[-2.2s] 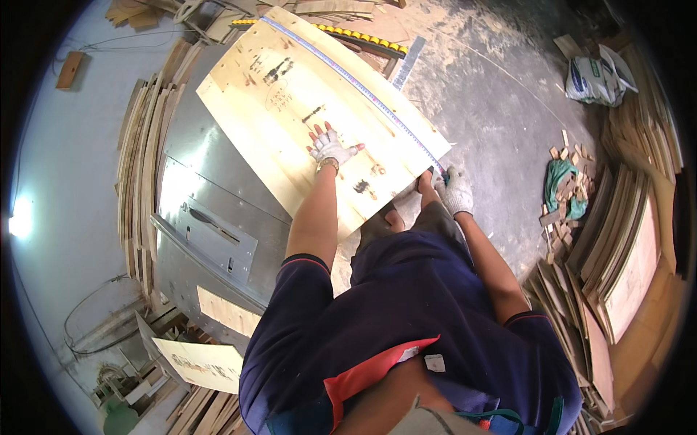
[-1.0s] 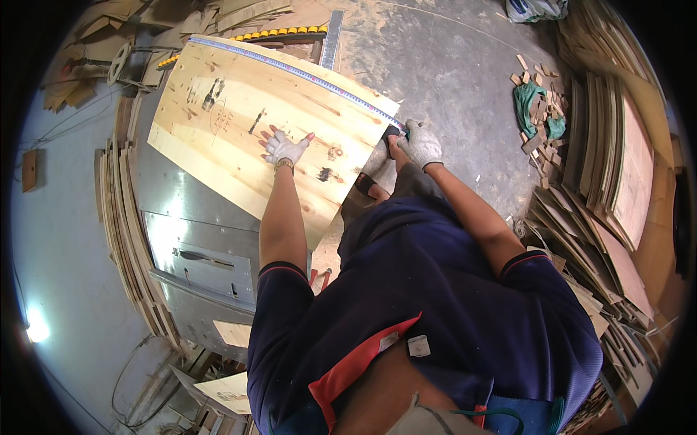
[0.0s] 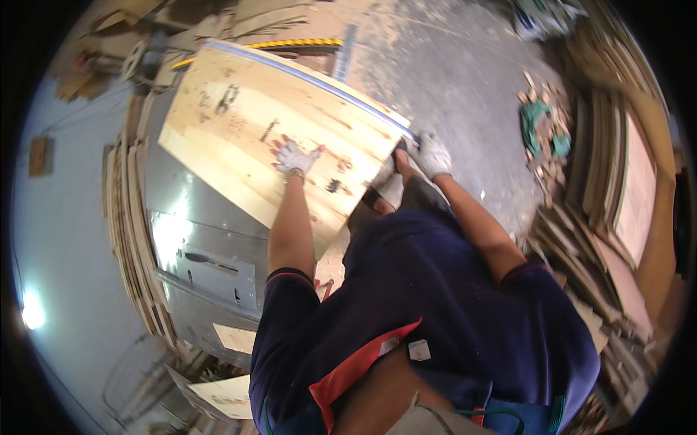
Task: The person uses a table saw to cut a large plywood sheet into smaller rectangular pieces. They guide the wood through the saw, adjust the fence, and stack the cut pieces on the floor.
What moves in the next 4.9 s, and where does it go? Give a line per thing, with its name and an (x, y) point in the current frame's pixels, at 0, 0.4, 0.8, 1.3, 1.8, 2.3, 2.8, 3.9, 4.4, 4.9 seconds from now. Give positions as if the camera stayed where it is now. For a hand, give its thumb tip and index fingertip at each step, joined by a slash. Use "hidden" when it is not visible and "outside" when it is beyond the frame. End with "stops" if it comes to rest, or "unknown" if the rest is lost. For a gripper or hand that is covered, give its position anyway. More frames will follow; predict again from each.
plywood sheet with dark marks and scribbles: (278, 136) (269, 128) (269, 131) (269, 130) (274, 132) (290, 123) (318, 79) (337, 104) stops
tape measure: (417, 141) (419, 146) (395, 96) (325, 58) (295, 58) hidden hidden hidden hidden hidden
left hand: (326, 148)/(283, 135) (316, 144)/(279, 140) (321, 203)/(292, 212) (358, 242)/(339, 261) (318, 250)/(304, 262) (298, 230)/(311, 235) (286, 182)/(300, 179) (337, 283)/(340, 281) (351, 335)/(356, 332) (313, 368)/(315, 364)
right hand: (412, 145)/(420, 138) (415, 143)/(416, 146) (387, 88)/(386, 95) (324, 64)/(327, 53) (362, 103)/(367, 110) (375, 93)/(386, 96) (418, 120)/(429, 125) (341, 229)/(341, 217) (290, 309)/(288, 307) (240, 338)/(239, 335)

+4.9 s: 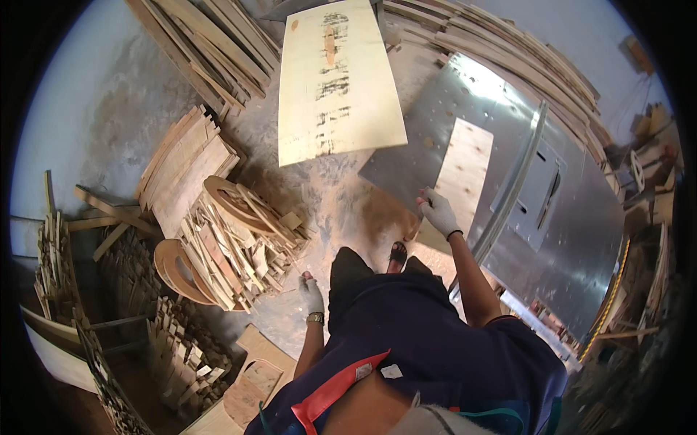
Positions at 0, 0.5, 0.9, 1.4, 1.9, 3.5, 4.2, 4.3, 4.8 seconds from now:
large knotty plywood sheet with a black-streaked face: (335, 85) (350, 96) (358, 108) (334, 109) (358, 34) (540, 213) (524, 246) (524, 245) (513, 232)
left hand: (309, 276)/(310, 276) (273, 154)/(272, 156) (283, 110)/(285, 122) (267, 96)/(267, 112) (243, 75)/(239, 86) (570, 256)/(566, 245) (523, 292)/(525, 288) (521, 294)/(524, 290) (440, 259)/(449, 225)
right hand: (422, 202)/(423, 195) (402, 97)/(409, 99) (394, 96)/(399, 107) (387, 86)/(395, 103) (414, 67)/(414, 79) (592, 270)/(585, 242) (577, 326)/(575, 320) (576, 325)/(575, 319) (539, 308)/(538, 305)

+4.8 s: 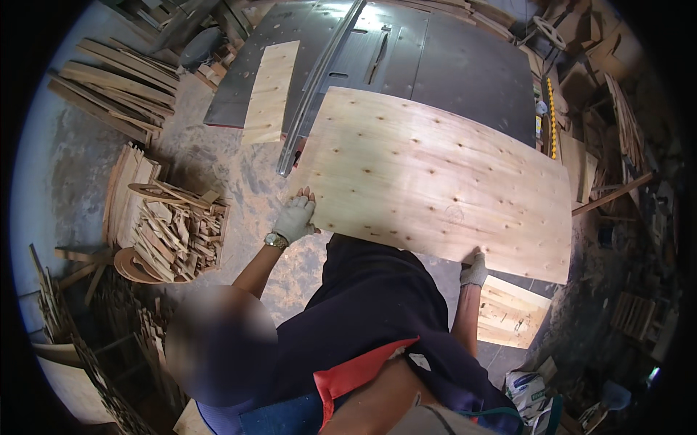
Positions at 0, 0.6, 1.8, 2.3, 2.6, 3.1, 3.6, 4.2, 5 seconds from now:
large knotty plywood sheet with a black-streaked face: (436, 176) (433, 171) (440, 131) (439, 121) (442, 122) (445, 108) (447, 91) (449, 79) (450, 70)
left hand: (316, 230)/(312, 193) (312, 221)/(310, 187) (327, 175)/(328, 143) (330, 158)/(332, 130) (319, 154)/(318, 126) (326, 132)/(325, 107) (335, 111)/(333, 86) (342, 90)/(341, 70) (349, 73)/(348, 54)
right hand: (479, 249)/(478, 246) (465, 245)/(463, 245) (478, 200)/(476, 201) (447, 179)/(451, 181) (399, 173)/(407, 144) (408, 153)/(412, 127) (416, 128)/(419, 104) (422, 107)/(423, 85) (426, 89)/(427, 69)

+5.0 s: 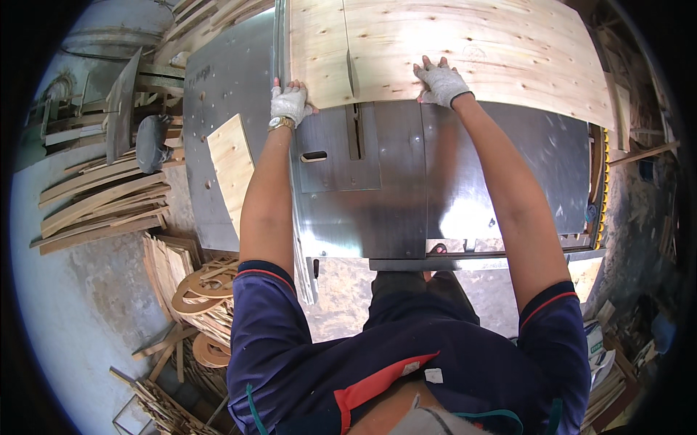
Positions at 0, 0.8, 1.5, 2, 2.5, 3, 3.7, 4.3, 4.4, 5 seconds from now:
large knotty plywood sheet with a black-streaked face: (446, 49) (471, 28) (480, 34) (508, 78) (548, 189) (543, 305) (562, 265) stops
pale plywood strip with black smudges: hidden (323, 12) outside (225, 80) (220, 142) (220, 142) (220, 142) (220, 142) (220, 142) (225, 153)
knotty plywood strip: (232, 169) (232, 169) (232, 169) (232, 169) (232, 169) (232, 169) (232, 169) (232, 169) (232, 169) (257, 150)
long metal saw fence: (292, 158) (292, 158) (292, 158) (292, 158) (292, 158) (292, 158) (292, 158) (292, 158) (243, 149) (278, 134)
left hand: (314, 113)/(301, 85) (312, 62)/(302, 40) (305, 24)/(303, 9) (194, 148)/(204, 139) (340, 231)/(354, 243) (445, 260)/(451, 262) (480, 284)/(472, 285) (315, 267)/(313, 260) (290, 258)/(285, 251) (263, 198)/(243, 179)
right hand: (424, 100)/(415, 65) (455, 75)/(465, 71) (502, 83)/(496, 85) (569, 135)/(559, 131) (577, 253)/(571, 251) (543, 352)/(539, 350) (527, 312)/(530, 317) (432, 273)/(436, 267) (436, 275)/(440, 272) (387, 284)/(398, 281)

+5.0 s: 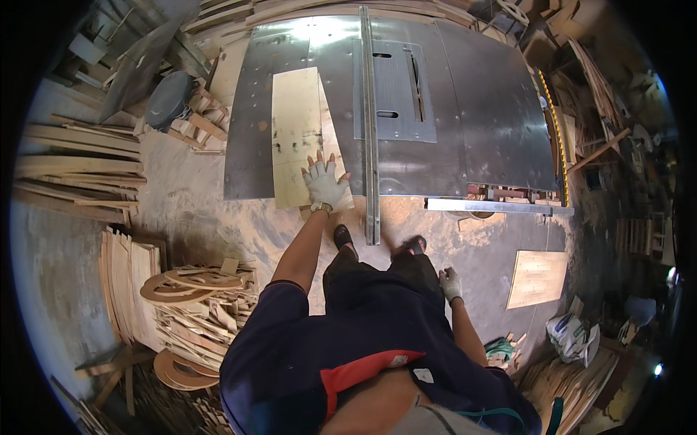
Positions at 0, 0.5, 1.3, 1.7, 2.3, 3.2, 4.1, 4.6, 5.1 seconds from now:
pale plywood strip with black smudges: (296, 136) (268, 128) (263, 111) stops
knotty plywood strip: (330, 141) (296, 138) (291, 127) stops
long metal saw fence: (369, 125) (369, 125) (368, 120) (367, 119) (379, 114) (399, 122) (404, 118) stops
left hand: (347, 174)/(329, 154) (303, 174)/(287, 150) (381, 145)/(365, 122) (381, 142)/(365, 118) (388, 141)/(371, 114) (399, 108)/(390, 92) (405, 106)/(395, 88) stops
right hand: (439, 272)/(444, 272) (418, 254)/(419, 253) (380, 203)/(369, 206) (379, 201)/(381, 205) (378, 222)/(376, 217) (400, 193)/(410, 168) (402, 189)/(417, 161) stops

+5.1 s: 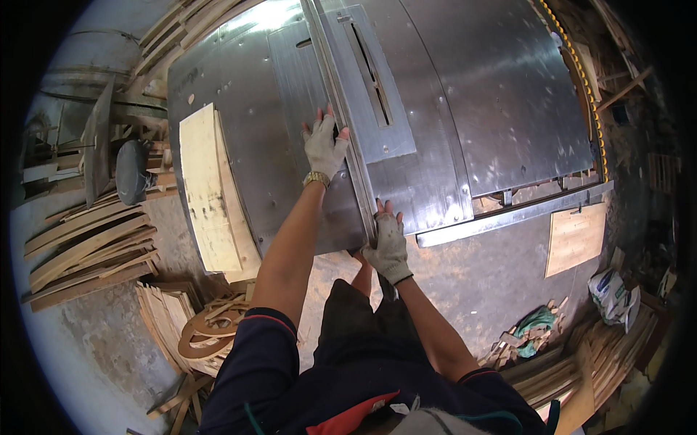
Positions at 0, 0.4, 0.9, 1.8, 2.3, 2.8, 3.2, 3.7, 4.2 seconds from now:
long metal saw fence: (351, 147) (360, 185) (359, 189) (359, 177) (349, 144) (350, 144) (350, 145) (349, 145) (361, 188)
left hand: (346, 129)/(328, 106) (368, 155)/(330, 125) (364, 160)/(329, 127) (368, 159)/(334, 125) (366, 161)/(336, 132) (367, 161)/(335, 130) (367, 162)/(335, 131) (367, 158)/(334, 125) (367, 161)/(328, 129)
right hand: (366, 244)/(379, 205) (371, 255)/(382, 215) (369, 260)/(380, 216) (368, 258)/(381, 217) (363, 256)/(382, 216) (365, 258)/(382, 216) (359, 256)/(382, 217) (368, 256)/(382, 215) (368, 261)/(379, 216)

